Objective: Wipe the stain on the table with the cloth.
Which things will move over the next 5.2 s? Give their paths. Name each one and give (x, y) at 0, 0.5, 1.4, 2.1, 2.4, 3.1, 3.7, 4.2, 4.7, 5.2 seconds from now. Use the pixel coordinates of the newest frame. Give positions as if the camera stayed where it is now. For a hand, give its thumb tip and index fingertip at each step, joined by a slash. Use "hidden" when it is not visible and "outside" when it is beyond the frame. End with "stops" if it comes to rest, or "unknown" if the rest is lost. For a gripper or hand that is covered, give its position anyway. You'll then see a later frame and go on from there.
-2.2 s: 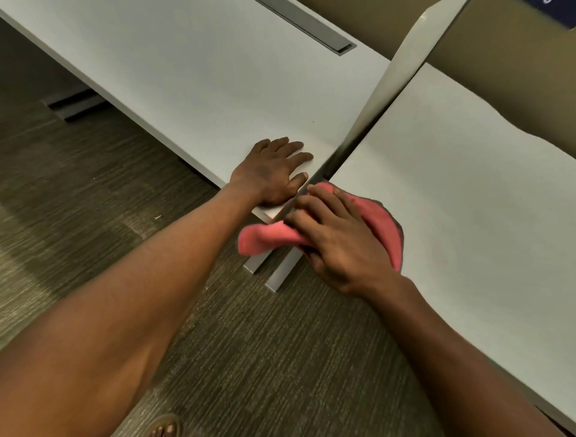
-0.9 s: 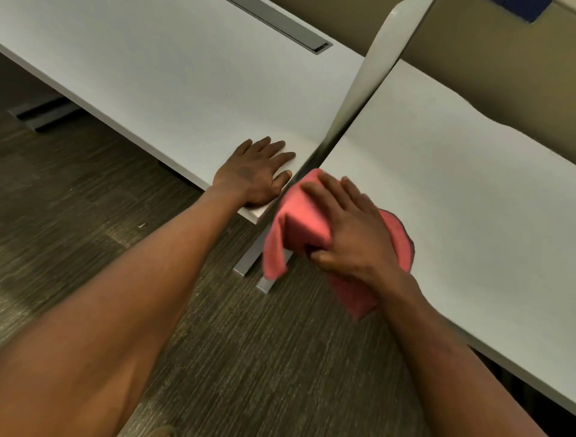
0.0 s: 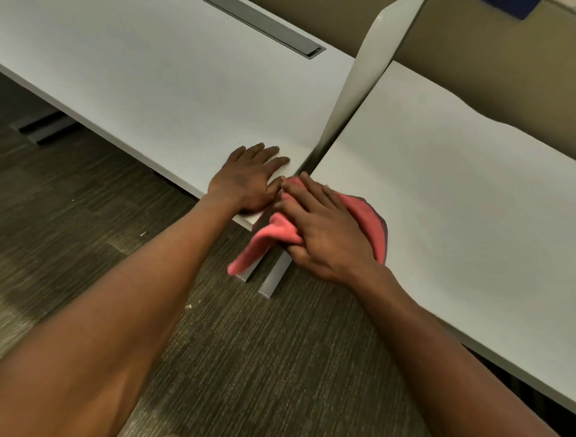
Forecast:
red cloth with grey trim: (317, 223) (321, 225) (427, 280) (455, 249) (454, 215) (392, 173) (375, 232) (516, 261) (572, 307) (548, 273)
left hand: (282, 176)/(285, 157) (283, 176)/(286, 156) (422, 272)/(425, 231) (388, 187)/(384, 164) (375, 173)/(365, 151) (363, 142)/(364, 127) (446, 129)/(446, 122) (494, 177)/(489, 166) (533, 148)/(526, 143) (501, 169)/(485, 159)
right hand: (279, 240)/(273, 202) (275, 234)/(273, 207) (408, 302)/(404, 251) (447, 233)/(444, 201) (443, 199)/(447, 177) (379, 154)/(377, 132) (357, 235)/(356, 197) (508, 244)/(521, 231) (566, 289)/outside (536, 268)/(533, 240)

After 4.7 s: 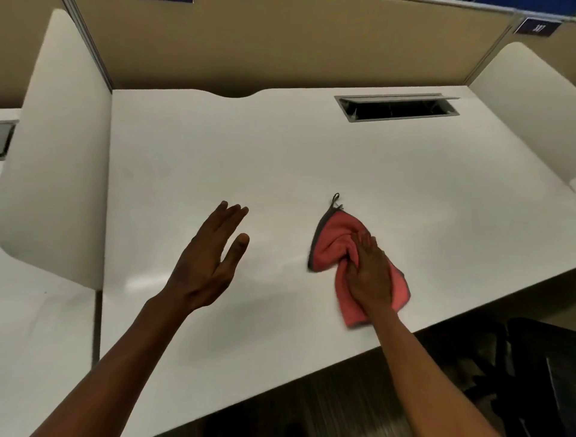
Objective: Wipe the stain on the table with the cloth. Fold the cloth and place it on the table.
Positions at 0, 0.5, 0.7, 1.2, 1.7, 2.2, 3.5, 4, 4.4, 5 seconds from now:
red cloth with grey trim: (356, 264) (333, 253) (308, 213) (209, 300) (185, 260) (214, 336) (188, 284) (192, 272) (201, 262) (197, 249)
left hand: (244, 236)/(246, 208) (247, 234)/(238, 212) (236, 244)/(225, 222) (197, 219)/(187, 197) (138, 226)/(134, 206) (133, 234)/(135, 214) (166, 270)/(146, 240) (140, 288)/(129, 253) (139, 263)/(119, 231) (132, 261)/(117, 237)
right hand: (348, 255)/(355, 233) (326, 254)/(315, 230) (298, 208)/(290, 187) (191, 303)/(172, 286) (141, 268)/(126, 250) (211, 321)/(187, 313) (194, 263)/(205, 232) (228, 240)/(224, 224) (242, 230)/(239, 207) (258, 234)/(251, 217)

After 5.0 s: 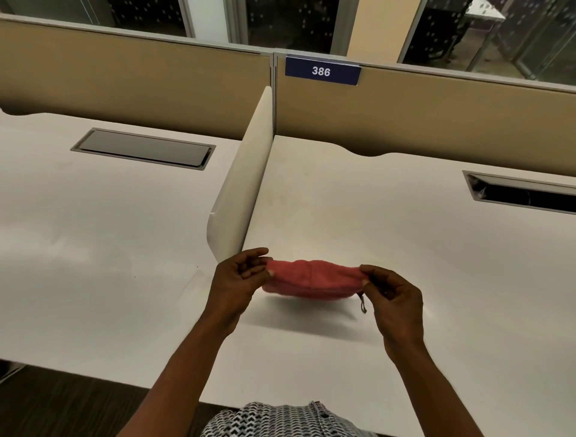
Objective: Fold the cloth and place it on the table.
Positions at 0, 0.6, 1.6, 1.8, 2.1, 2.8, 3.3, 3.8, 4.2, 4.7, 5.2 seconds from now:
red cloth with grey trim: (314, 278) (317, 293) (319, 283) (318, 295) (314, 299) (317, 300) (317, 301) (317, 301) (317, 303) stops
left hand: (270, 271)/(267, 251) (274, 284)/(277, 267) (268, 272)/(279, 260) (273, 271)/(280, 257) (281, 276)/(273, 261) (281, 294)/(275, 281) (285, 324)/(277, 303) (281, 328)/(273, 299) (285, 331)/(277, 307) (288, 332)/(284, 313) (283, 331)/(284, 316)
right hand: (363, 284)/(363, 269) (364, 282)/(362, 266) (363, 279)/(357, 271) (358, 272)/(351, 269) (351, 277)/(359, 268) (348, 304)/(356, 288) (293, 336)/(293, 315) (290, 314)/(286, 314) (283, 324)/(278, 315) (357, 339)/(354, 307) (350, 321)/(346, 318)

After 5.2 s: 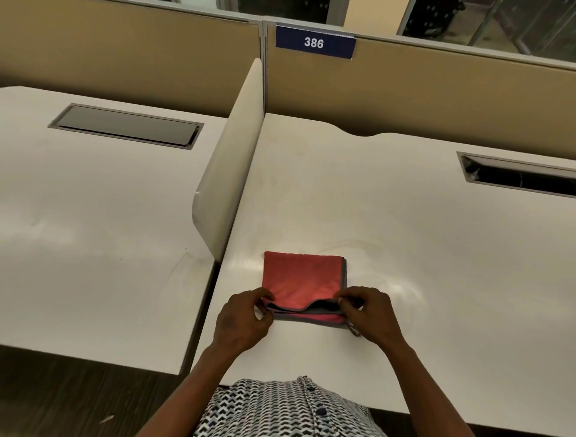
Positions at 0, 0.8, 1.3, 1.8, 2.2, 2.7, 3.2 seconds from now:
red cloth with grey trim: (304, 286) (305, 285) (306, 289) (304, 288) (308, 280) (304, 225) (295, 156)
left hand: (272, 311)/(273, 297) (265, 310)/(266, 303) (276, 285)/(271, 267) (271, 267)/(269, 261) (281, 267)/(277, 244) (275, 213)/(276, 195) (271, 138)/(270, 125)
right hand: (339, 301)/(335, 299) (342, 314)/(348, 305) (341, 276)/(352, 268) (333, 262)/(339, 266) (342, 266)/(351, 249) (340, 219)/(342, 207) (323, 147)/(326, 144)

